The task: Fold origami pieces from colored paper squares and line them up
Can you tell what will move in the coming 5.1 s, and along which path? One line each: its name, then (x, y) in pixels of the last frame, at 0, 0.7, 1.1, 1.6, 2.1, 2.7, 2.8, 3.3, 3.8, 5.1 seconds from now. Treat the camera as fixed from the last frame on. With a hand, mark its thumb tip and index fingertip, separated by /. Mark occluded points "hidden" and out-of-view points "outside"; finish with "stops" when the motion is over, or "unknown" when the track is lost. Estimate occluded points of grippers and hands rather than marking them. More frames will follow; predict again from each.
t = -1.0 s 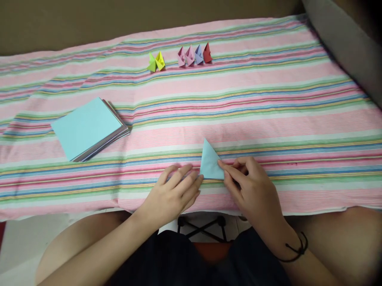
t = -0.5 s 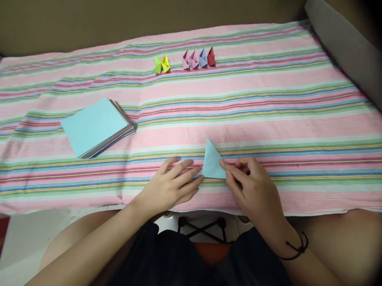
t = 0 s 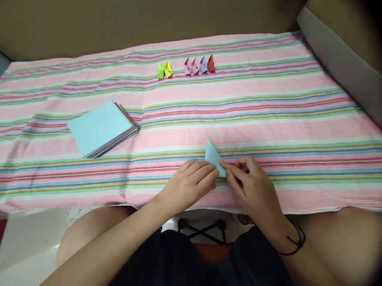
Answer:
light blue folded paper triangle: (215, 162) (228, 157) (229, 165) (234, 183) (229, 198) (236, 188) (236, 188) (233, 187) (236, 182) (251, 180)
left hand: (215, 184)/(217, 175) (221, 162)/(219, 155) (238, 177)/(226, 171) (239, 184)/(244, 185) (238, 194)/(253, 195) (245, 187)/(240, 184) (242, 182)/(236, 180) (226, 170)/(217, 174) (218, 159)/(224, 160) (223, 191)/(217, 187)
right hand: (229, 172)/(221, 161) (234, 174)/(231, 151) (239, 170)/(235, 173) (251, 183)/(251, 180) (262, 196)/(260, 195) (241, 175)/(239, 182) (239, 175)/(238, 182) (236, 174)/(234, 180) (240, 170)/(238, 176) (297, 224)/(269, 214)

